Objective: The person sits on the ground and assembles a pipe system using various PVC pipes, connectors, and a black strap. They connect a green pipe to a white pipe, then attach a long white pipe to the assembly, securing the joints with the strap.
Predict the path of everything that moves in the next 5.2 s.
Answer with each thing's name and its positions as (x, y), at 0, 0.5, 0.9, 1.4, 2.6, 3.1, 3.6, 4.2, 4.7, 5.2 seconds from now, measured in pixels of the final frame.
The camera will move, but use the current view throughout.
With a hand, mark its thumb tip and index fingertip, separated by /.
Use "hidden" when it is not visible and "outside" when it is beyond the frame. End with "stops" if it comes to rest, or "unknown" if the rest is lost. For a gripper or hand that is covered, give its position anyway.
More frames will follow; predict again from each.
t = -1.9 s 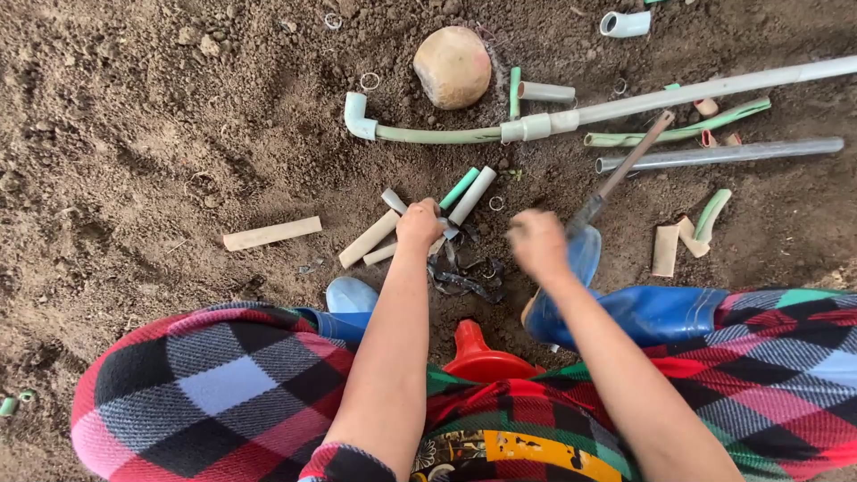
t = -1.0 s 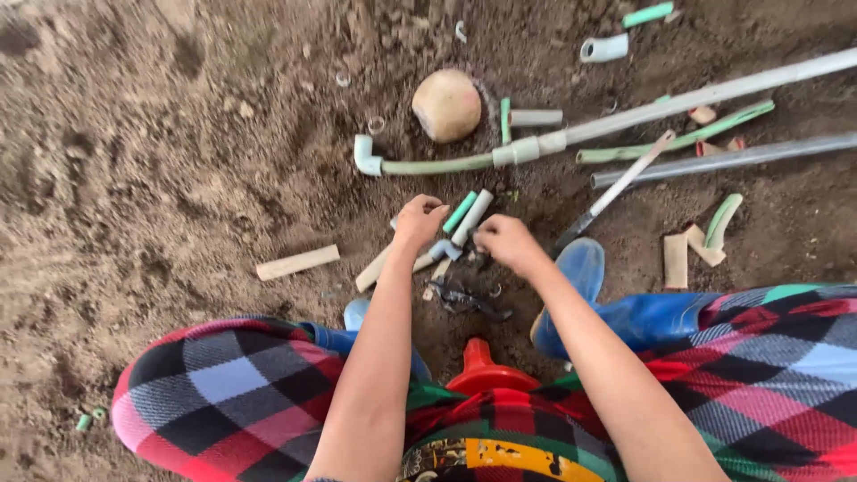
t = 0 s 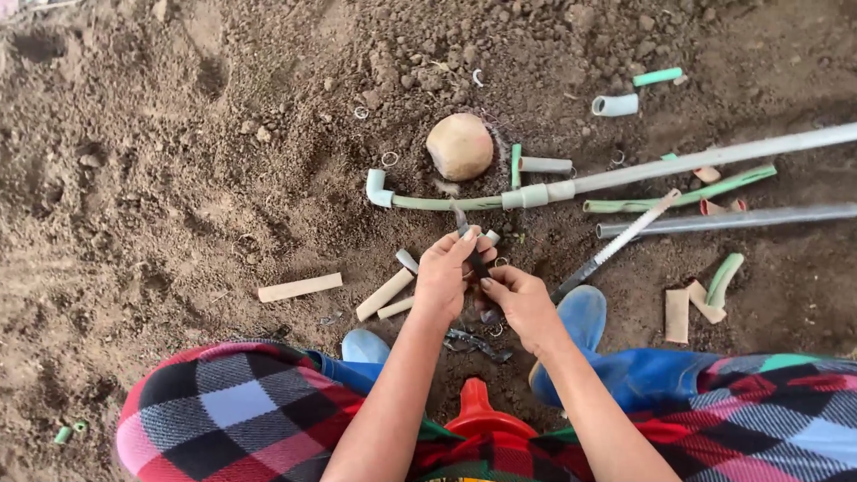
black rubber strap: (475, 260) (458, 267) (488, 240) (507, 248) (512, 238) (532, 250) (530, 252) (560, 250) (561, 254) (560, 267)
left hand: (472, 232)/(475, 229) (450, 220)/(458, 214) (493, 242)/(503, 226) (510, 267)/(496, 252) (506, 255)/(504, 251) (525, 283)/(519, 276) (520, 280)/(513, 268) (520, 275)/(516, 266) (517, 285)/(515, 277) (516, 292)/(514, 283)
right hand: (482, 280)/(476, 281) (468, 296)/(464, 294) (487, 265)/(482, 265) (522, 234)/(518, 232) (531, 233)/(527, 226) (549, 226)/(545, 217) (545, 227)/(550, 212) (612, 211)/(626, 210) (623, 211)/(632, 213) (628, 236)/(633, 238)

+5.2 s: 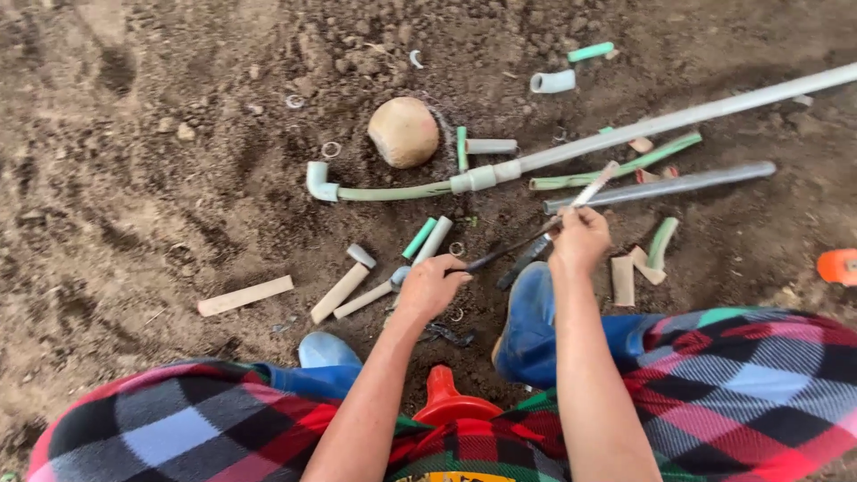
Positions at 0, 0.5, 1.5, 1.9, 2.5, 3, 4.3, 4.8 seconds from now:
black rubber strap: (510, 246) (516, 248) (463, 243) (474, 235) (490, 229) (541, 191) (460, 223) (489, 225)
left hand: (469, 276)/(466, 267) (458, 278)/(460, 275) (448, 241)/(448, 243) (458, 244)/(456, 243) (471, 253)/(472, 246) (478, 308)/(477, 301) (456, 239)/(452, 239) (459, 254)/(455, 251)
right hand: (572, 210)/(577, 211) (588, 204)/(594, 208) (492, 219)/(477, 242) (486, 211)/(470, 221) (503, 202)/(503, 208) (554, 174)/(556, 185) (472, 204)/(471, 200) (533, 184)/(530, 184)

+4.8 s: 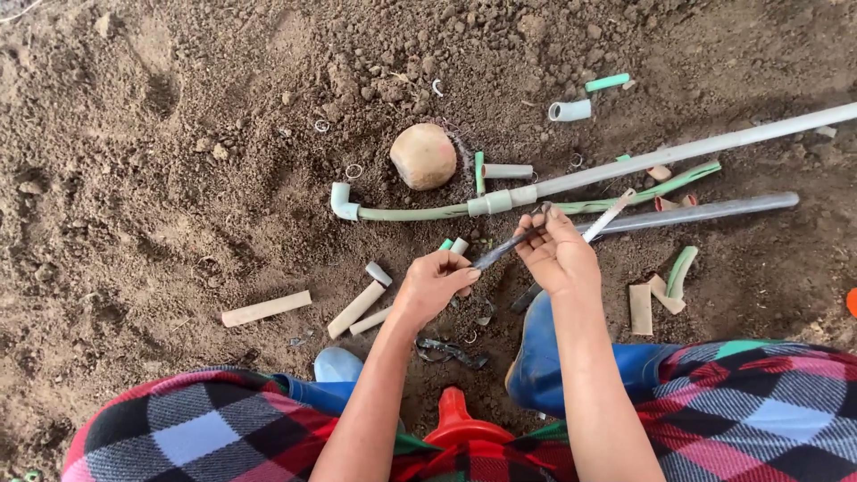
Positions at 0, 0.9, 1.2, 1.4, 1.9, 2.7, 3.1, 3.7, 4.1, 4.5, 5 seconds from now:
black rubber strap: (505, 248) (485, 232) (452, 238) (447, 242) (449, 243) (452, 250) (452, 242) (442, 263) (434, 271) hidden hidden
left hand: (474, 276)/(470, 272) (440, 244)/(439, 239) (414, 226)/(408, 230) (411, 229)/(407, 231) (439, 237)/(437, 232) (417, 234)/(422, 240) (433, 244)/(432, 257) (430, 237)/(426, 247) (419, 247)/(405, 234) (418, 260)/(425, 242) (420, 257)/(417, 245)
right hand: (549, 209)/(546, 209) (536, 217)/(538, 223) (483, 239)/(485, 245) (475, 244)/(475, 250) (481, 222)/(483, 213) (449, 252)/(448, 247) (449, 253)/(445, 245) (438, 263)/(438, 261) (437, 258)/(433, 264) (478, 240)/(485, 232) (499, 211)/(493, 198)

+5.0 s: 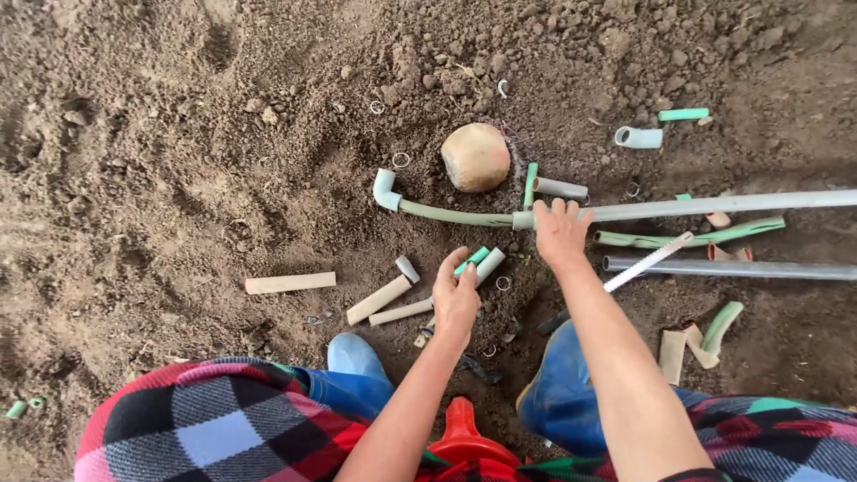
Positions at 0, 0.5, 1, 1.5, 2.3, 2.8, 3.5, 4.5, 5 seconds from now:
curved green pipe with elbow and coupling: (469, 218) (425, 180) (348, 215) (275, 180) (329, 188) (335, 212) (370, 197) stops
grey PVC pipe: (710, 205) (715, 198) (684, 253) (680, 243) (792, 266) (828, 281) (748, 280) (663, 359) (663, 359)
white pipe with olive green tip: hidden outside outside outside outside outside outside (850, 229) outside
left hand: (467, 268)/(463, 253) (484, 239)/(461, 225) (501, 254)/(490, 258) (433, 231)/(426, 203) (436, 230)/(440, 222) (357, 228)/(375, 221) (570, 322)/(547, 293) (551, 294)/(541, 279) (554, 297)/(542, 279)
right hand: (543, 229)/(541, 214) (561, 227)/(553, 181) (502, 281)/(492, 241) (553, 260)/(551, 238) (584, 267)/(585, 241) (648, 248)/(655, 212) (586, 302)/(579, 273) (725, 249)/(723, 244) (763, 217)/(751, 217)

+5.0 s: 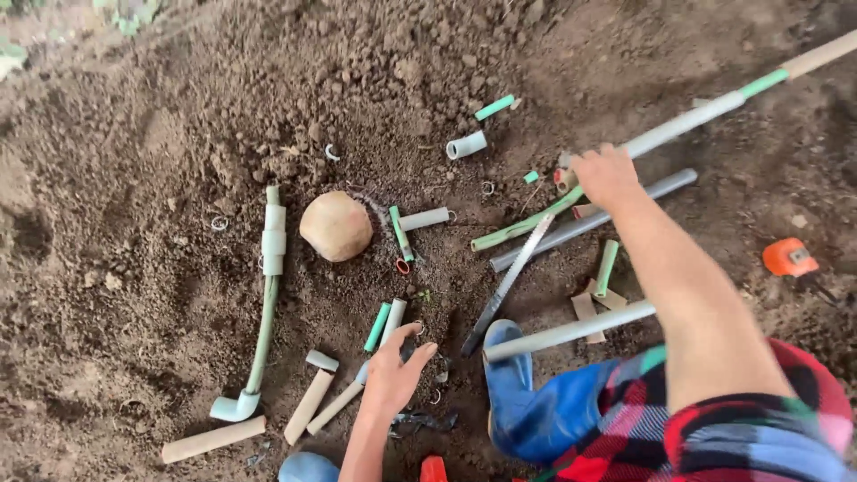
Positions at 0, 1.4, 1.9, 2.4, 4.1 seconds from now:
white pipe with olive green tip: (656, 137) (495, 257) stops
long tan pipe with green end: (810, 60) (778, 51) (734, 65) (668, 74) (420, 236)
right hand: (586, 172)/(579, 175) (690, 125)/(699, 125) (694, 86)/(697, 82) (494, 202)/(493, 207) (468, 268)/(463, 248)

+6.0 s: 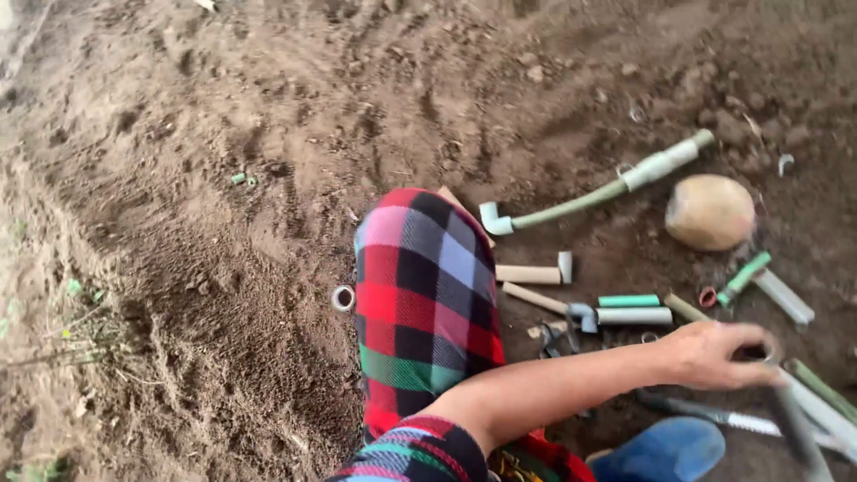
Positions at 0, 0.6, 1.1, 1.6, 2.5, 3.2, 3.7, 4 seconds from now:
grey PVC pipe: (795, 428) (546, 132) (554, 155) (524, 131) (537, 174) (561, 191) (550, 198) (531, 200)
left hand: (778, 377)/(766, 360) (724, 212)/(760, 168) (705, 244)/(693, 217) (690, 275)/(694, 244) (723, 299)/(737, 288) (731, 291)/(751, 276) (730, 292)/(748, 283) (707, 313)/(746, 291)

